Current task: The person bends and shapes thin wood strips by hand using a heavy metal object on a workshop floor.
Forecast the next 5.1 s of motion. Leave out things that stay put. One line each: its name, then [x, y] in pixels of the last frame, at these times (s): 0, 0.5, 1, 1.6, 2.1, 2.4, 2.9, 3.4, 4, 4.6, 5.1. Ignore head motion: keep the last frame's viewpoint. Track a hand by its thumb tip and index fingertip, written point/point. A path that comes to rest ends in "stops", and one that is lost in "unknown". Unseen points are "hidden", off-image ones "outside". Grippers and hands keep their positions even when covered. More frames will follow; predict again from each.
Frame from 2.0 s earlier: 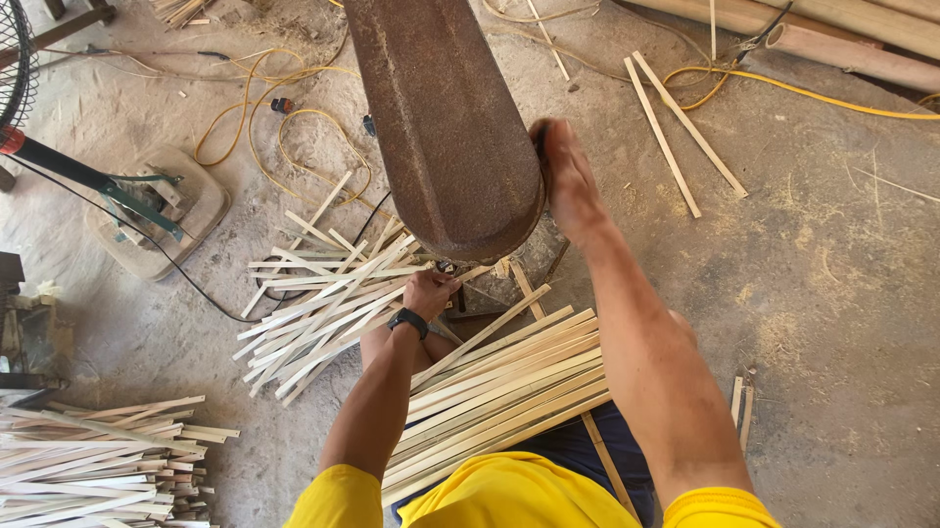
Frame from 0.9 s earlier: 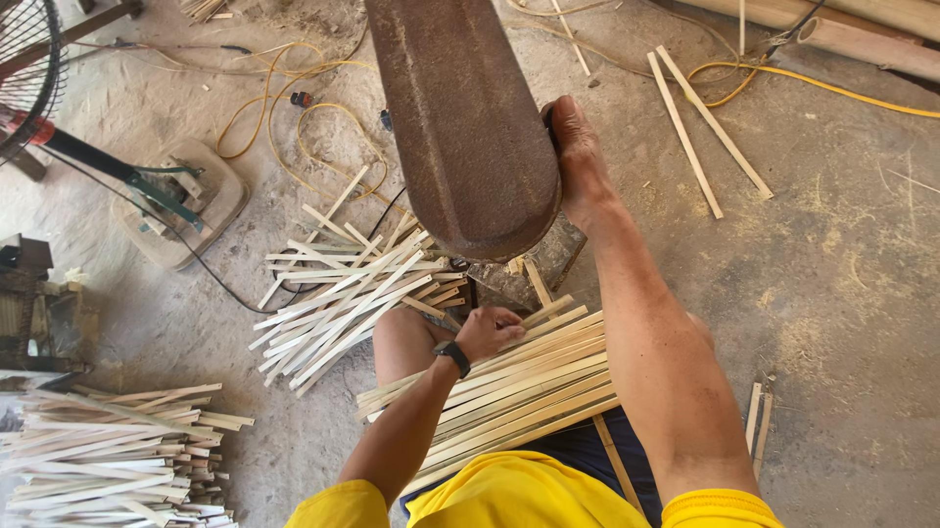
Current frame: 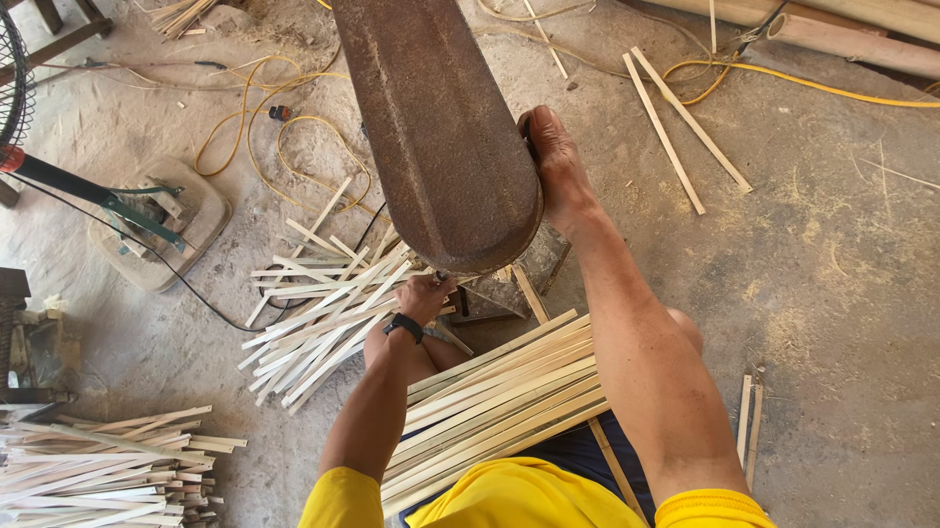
drill press lever with black knob: [526, 129] [533, 138] [556, 181] [566, 207] [523, 123] [523, 120] [525, 124] [531, 126] [546, 159] [563, 201] [529, 129]
thin wood strip: [397, 308] [397, 305] [397, 307] [396, 308] [396, 309] [353, 310] hidden hidden hidden hidden hidden
thin wood strip: hidden hidden hidden [475, 363] [475, 363] [475, 363] [433, 330] [397, 309] stops
left hand: [455, 280]/[441, 295] [455, 281]/[443, 290] [456, 281]/[441, 285] [456, 282]/[440, 293] [454, 282]/[440, 288] [425, 284]/[415, 271] [476, 310]/[480, 310] [453, 287]/[446, 287] [453, 286]/[445, 287] [460, 279]/[442, 283] [460, 280]/[444, 285]
right hand: [545, 114]/[515, 137] [551, 128]/[521, 147] [568, 184]/[537, 178] [578, 218]/[549, 209] [541, 105]/[517, 117] [537, 103]/[508, 119] [539, 107]/[512, 118] [545, 115]/[508, 130] [561, 156]/[527, 167] [570, 200]/[542, 203] [542, 110]/[523, 133]

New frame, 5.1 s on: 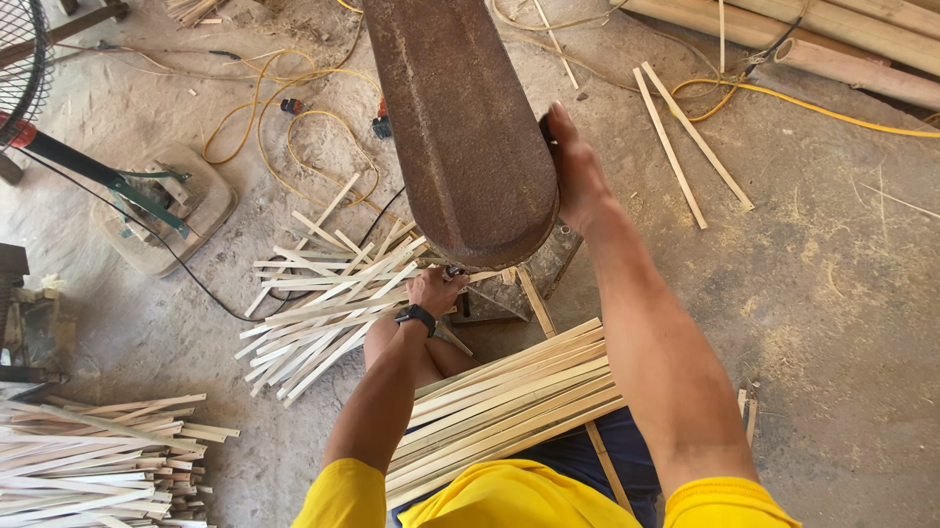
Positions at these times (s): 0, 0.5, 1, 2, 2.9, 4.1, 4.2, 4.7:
drill press lever with black knob: [546, 129] [541, 112] [543, 113] [551, 129] [579, 197] [541, 114] stops
thin wood strip: [404, 299] [353, 284] [353, 284] [353, 284] [353, 284] hidden hidden hidden
thin wood strip: hidden [477, 361] [450, 330] [399, 304] [400, 305] [357, 307] hidden hidden
thin wood strip: hidden hidden [448, 356] [448, 356] [448, 356] [448, 356] [448, 356] [403, 334]
left hand: [466, 277]/[450, 282] [528, 340]/[522, 335] [492, 323]/[489, 311] [460, 281]/[450, 286] [459, 283]/[448, 285] [427, 284]/[424, 273] [467, 302]/[473, 298] [466, 298]/[468, 296]
right hand: [561, 111]/[539, 133] [555, 92]/[524, 106] [561, 94]/[530, 106] [572, 117]/[540, 119] [593, 199]/[560, 190] [556, 99]/[532, 112] [555, 100]/[531, 112] [563, 105]/[525, 119]

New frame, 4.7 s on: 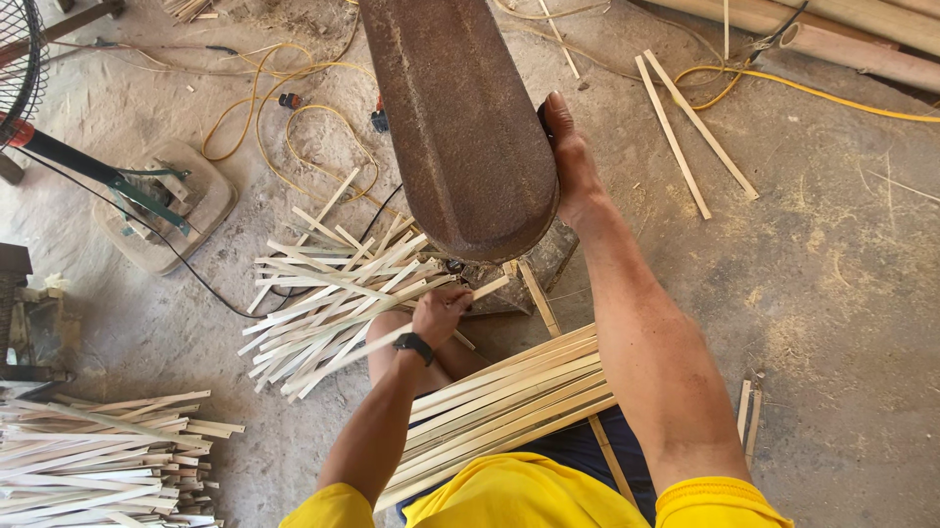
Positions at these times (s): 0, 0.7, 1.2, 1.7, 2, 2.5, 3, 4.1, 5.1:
drill press lever with black knob: [543, 114] [544, 121] [543, 123] [549, 129] [565, 160] [576, 185] [556, 144] hidden [543, 106]
thin wood strip: [404, 331] [398, 305] [397, 299] [401, 297] [400, 297] [402, 297] [403, 298] hidden hidden
thin wood strip: hidden hidden hidden hidden hidden hidden hidden [472, 351] [386, 316]
left hand: [468, 295]/[469, 293] [462, 284]/[457, 281] [463, 283]/[450, 283] [467, 280]/[449, 283] [464, 276]/[452, 278] [464, 275]/[450, 280] [463, 277]/[449, 282] [496, 348]/[489, 337] [442, 293]/[442, 283]
right hand: [563, 99]/[524, 113] [561, 106]/[518, 121] [562, 110]/[518, 127] [568, 118]/[521, 138] [580, 168]/[545, 185] [586, 186]/[549, 187] [566, 137]/[548, 147] [553, 101]/[509, 125] [558, 108]/[518, 131]

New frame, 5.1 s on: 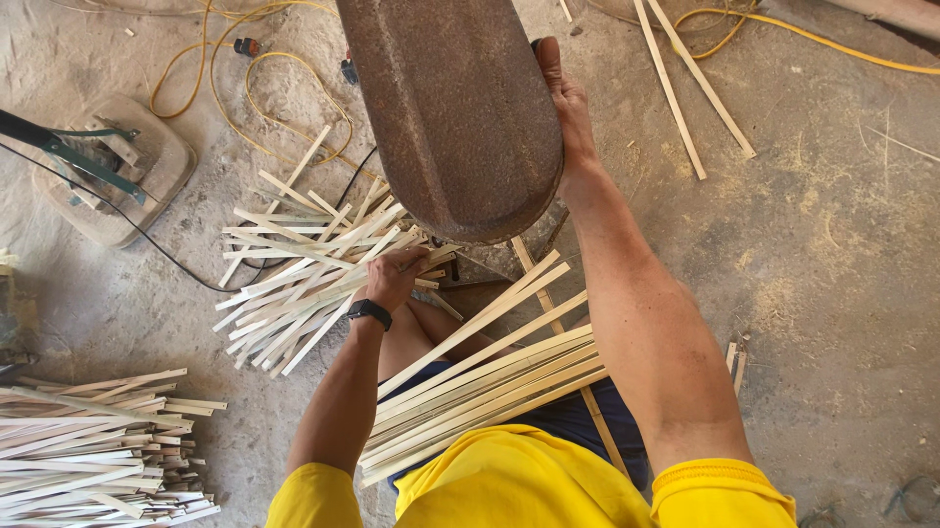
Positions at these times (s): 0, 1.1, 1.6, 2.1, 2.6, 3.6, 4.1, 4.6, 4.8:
drill press lever with black knob: [536, 51] [580, 145] [572, 138] [546, 75] [550, 81] [552, 89] [565, 127] [578, 166] [581, 177]
thin wood strip: [367, 286] [386, 274] [386, 272] [349, 276] hidden hidden hidden hidden hidden
thin wood strip: [467, 326] [467, 326] [467, 326] [467, 326] [430, 307] [386, 273] stops
left hand: [425, 260]/[425, 250] [453, 245]/[438, 249] [453, 244]/[440, 247] [423, 252]/[412, 237] [478, 272]/[485, 264] [443, 243]/[433, 247] stops
right hand: [553, 54]/[507, 81] [601, 146]/[559, 150] [593, 139]/[556, 151] [574, 56]/[527, 67] [574, 68]/[519, 93] [574, 75]/[528, 113] [587, 130]/[540, 151] [598, 167]/[551, 159] [599, 179]/[553, 166]

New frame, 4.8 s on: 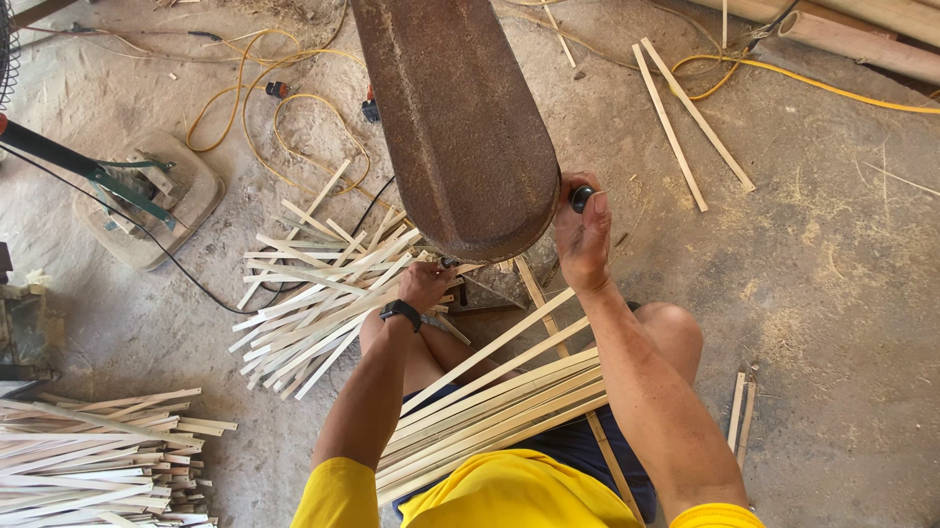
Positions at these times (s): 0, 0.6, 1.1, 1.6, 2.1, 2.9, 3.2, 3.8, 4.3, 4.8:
drill press lever with black knob: [582, 199] [546, 113] [545, 110] [546, 113] [556, 130] [584, 198] [569, 169] [533, 94] [539, 93] [542, 95]
thin wood strip: [399, 298] [365, 309] hidden hidden hidden hidden hidden hidden hidden hidden
thin wood strip: [483, 352] [483, 352] [458, 356] [395, 301] [396, 301] [396, 301] [397, 302] hidden hidden hidden
thin wood strip: [495, 374] [495, 374] [495, 374] [495, 374] [495, 374] [495, 374] [495, 374] [495, 374] [402, 310] [397, 298]
left hand: [453, 270]/[443, 274] [426, 272]/[424, 269] [509, 323]/[514, 314] [456, 273]/[451, 267] [457, 272]/[450, 270] [457, 272]/[445, 274] [458, 271]/[444, 273] [507, 326]/[512, 316] [462, 288]/[461, 277] [456, 271]/[454, 264]
right hand: [598, 201]/[556, 189] [566, 96]/[523, 118] [568, 99]/[518, 119] [569, 104]/[525, 116] [579, 123]/[534, 149] [598, 202]/[555, 195] [585, 154]/[547, 174] [553, 80]/[520, 92] [556, 83]/[511, 109] [558, 86]/[512, 118]

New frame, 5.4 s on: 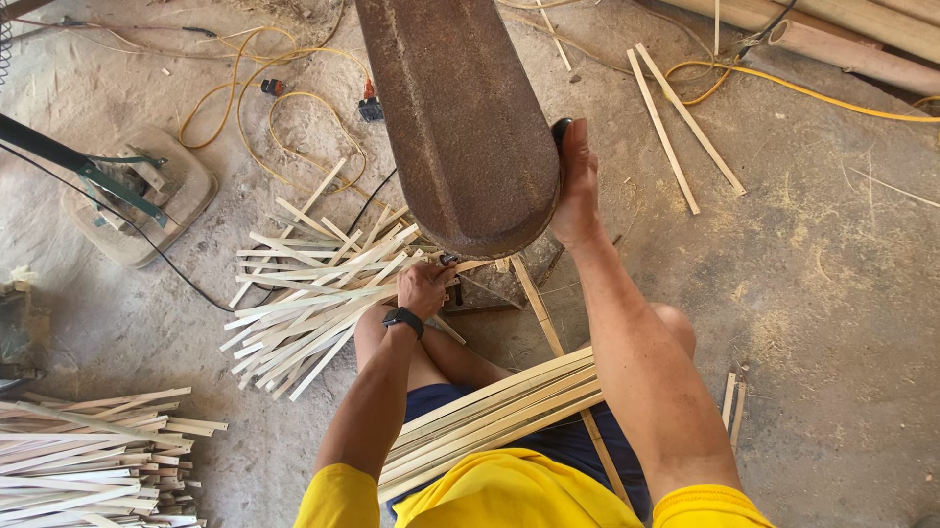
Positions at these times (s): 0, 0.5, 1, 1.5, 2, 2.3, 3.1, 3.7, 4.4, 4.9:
drill press lever with black knob: [561, 132] [564, 120] hidden hidden hidden hidden [578, 163] [591, 211] hidden hidden
thin wood strip: [397, 296] [399, 297] [246, 507] outside stops
thin wood strip: hidden hidden hidden [480, 387] [387, 299] [387, 294] [396, 295] [401, 292] [313, 308] [313, 308]
thin wood strip: hidden hidden hidden hidden hidden hidden hidden hidden [493, 400] [466, 369]
left hand: [452, 269]/[449, 268] [455, 269]/[451, 269] [259, 448]/[249, 451] [535, 366]/[530, 360] [446, 279]/[443, 273] [449, 270]/[441, 264] [456, 267]/[438, 278] [464, 263]/[448, 268] [438, 301]/[424, 285] [505, 343]/[512, 330]
right hand: [583, 131]/[538, 157] [589, 107]/[526, 125] [567, 81]/[518, 110] [545, 83]/[510, 107] [563, 73]/[519, 115] [561, 78]/[512, 109] [596, 172]/[551, 172] [606, 216]/[571, 197] [560, 76]/[534, 100] [554, 80]/[527, 103]

